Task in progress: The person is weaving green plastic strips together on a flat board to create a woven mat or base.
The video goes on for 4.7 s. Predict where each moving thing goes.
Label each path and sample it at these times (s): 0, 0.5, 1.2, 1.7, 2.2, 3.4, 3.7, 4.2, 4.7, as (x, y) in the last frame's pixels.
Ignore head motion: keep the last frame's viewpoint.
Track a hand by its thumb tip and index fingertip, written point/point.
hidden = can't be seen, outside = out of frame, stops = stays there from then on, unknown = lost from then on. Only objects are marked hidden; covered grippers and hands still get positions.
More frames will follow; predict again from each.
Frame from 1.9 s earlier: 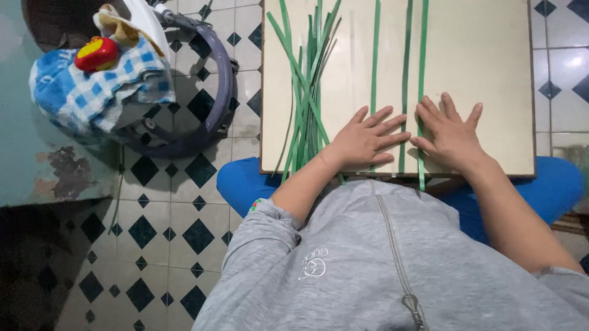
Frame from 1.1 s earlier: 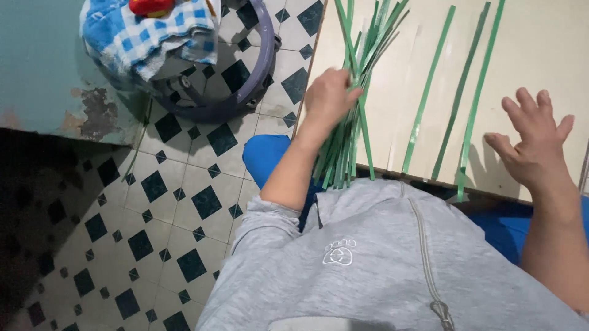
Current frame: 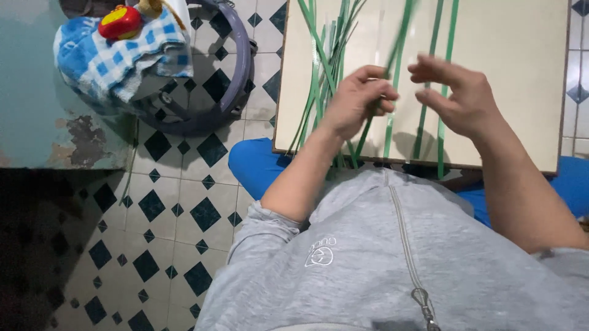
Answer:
green plastic strip: (387, 75) (551, 72) (533, 45) (445, 125) (440, 123) (440, 121) (440, 94) (439, 95) (469, 40)
left hand: (387, 82)/(387, 73) (423, 106)/(427, 95) (404, 170)/(434, 142) (408, 169)/(434, 134) (409, 170)/(436, 139) stops
right hand: (418, 93)/(418, 54) outside/(583, 6) (537, 71)/(525, 60) (440, 128)/(437, 111) (442, 134)/(437, 116) (442, 127)/(438, 112) (417, 100)/(408, 87) (408, 97)/(399, 72) (470, 51)/(468, 45)

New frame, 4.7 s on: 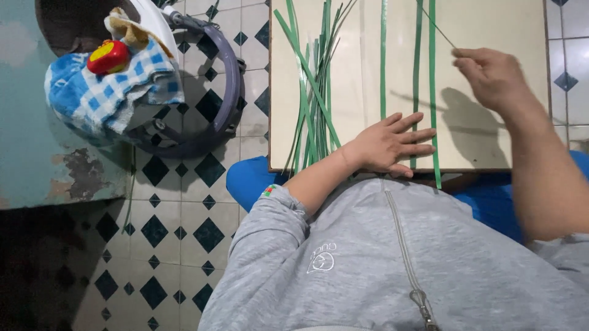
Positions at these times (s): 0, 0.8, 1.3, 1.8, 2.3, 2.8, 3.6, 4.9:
green plastic strip: (455, 48) (438, 98) (448, 98) (446, 97) (467, 102) (464, 105) (536, 90) (505, 114)
right hand: (457, 59)/(454, 52) (410, 107)/(401, 83) (412, 106)/(412, 76) (410, 107)/(409, 73) (430, 106)/(430, 83) (428, 105)/(432, 79) (543, 92)/(544, 91) (512, 115)/(513, 119)

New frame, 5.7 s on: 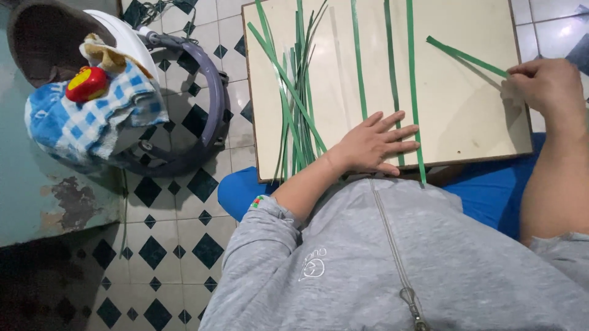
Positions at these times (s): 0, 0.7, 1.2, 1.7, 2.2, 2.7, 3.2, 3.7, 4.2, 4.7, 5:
green plastic strip: (506, 75) (513, 65) (500, 74) (491, 55) (476, 28) (487, 58) (422, 72) (422, 72) (459, 54) (492, 52) (487, 47)
long green plastic strip: (413, 85) (413, 85) (413, 85) (413, 85) (400, 82) (396, 81) (406, 80) stops
right hand: (512, 79)/(513, 77) (496, 59)/(491, 57) (486, 72)/(480, 71) (471, 46)/(462, 48) (472, 27)/(471, 30) (486, 62)/(481, 51) (402, 68)/(409, 63) (411, 67)/(412, 63) (455, 24)/(443, 21) (481, 50)/(478, 53) (469, 42)/(472, 46)

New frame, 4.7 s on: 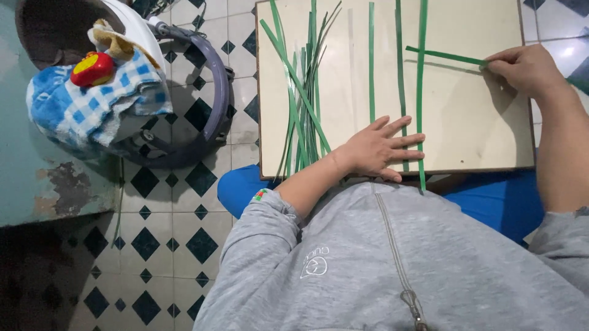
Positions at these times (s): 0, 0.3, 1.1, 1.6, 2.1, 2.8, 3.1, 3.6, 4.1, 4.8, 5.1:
green plastic strip: (502, 66) (497, 61) (495, 48) (479, 74) (475, 88) (469, 86) (460, 78) (467, 73) (447, 74) (433, 115) (437, 123)
right hand: (491, 64)/(487, 67) (480, 55)/(481, 60) (472, 44)/(471, 44) (453, 78)/(450, 75) (379, 86)/(383, 80) (380, 79)/(382, 81) (359, 90)/(362, 93) (486, 71)/(480, 68) (463, 71)/(455, 73) (453, 113)/(444, 114) (452, 122)/(445, 121)

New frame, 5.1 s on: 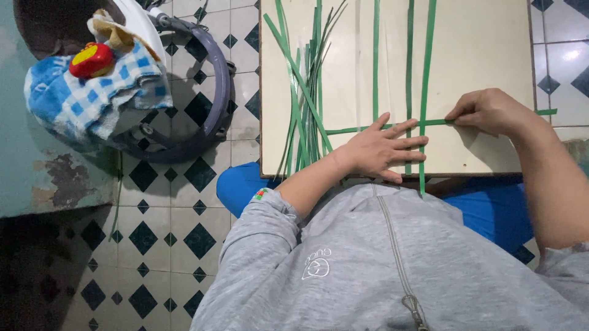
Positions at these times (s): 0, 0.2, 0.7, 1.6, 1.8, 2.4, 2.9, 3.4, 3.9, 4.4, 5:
right hand: (457, 122)/(449, 120) (456, 126)/(447, 126) (421, 127)/(421, 90) (426, 122)/(422, 75) (460, 139)/(449, 119) (415, 189)/(415, 128) (416, 183)/(418, 117) (416, 182)/(417, 120) (414, 178)/(412, 124) (423, 201)/(414, 138) (423, 201)/(416, 137)

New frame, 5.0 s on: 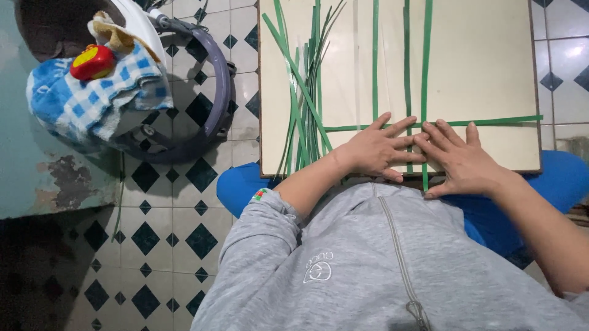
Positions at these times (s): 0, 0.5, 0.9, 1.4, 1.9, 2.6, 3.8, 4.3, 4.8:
long green plastic strip: (425, 87) (425, 87) (425, 87) (425, 83) (426, 76) (425, 75) stops
left hand: (403, 184)/(428, 157) (403, 182)/(427, 156) (402, 182)/(426, 156) (402, 183)/(427, 156) (403, 185)/(427, 160) (403, 184)/(428, 158) (410, 185)/(427, 157) (407, 185)/(409, 166) (401, 184)/(425, 158)
right hand: (422, 198)/(415, 134) (437, 183)/(413, 118) (419, 188)/(409, 117) (417, 189)/(411, 115) (420, 183)/(417, 108) (419, 179)/(417, 108) (330, 101)/(330, 84) (309, 105)/(309, 83) (527, 15)/(560, 24)

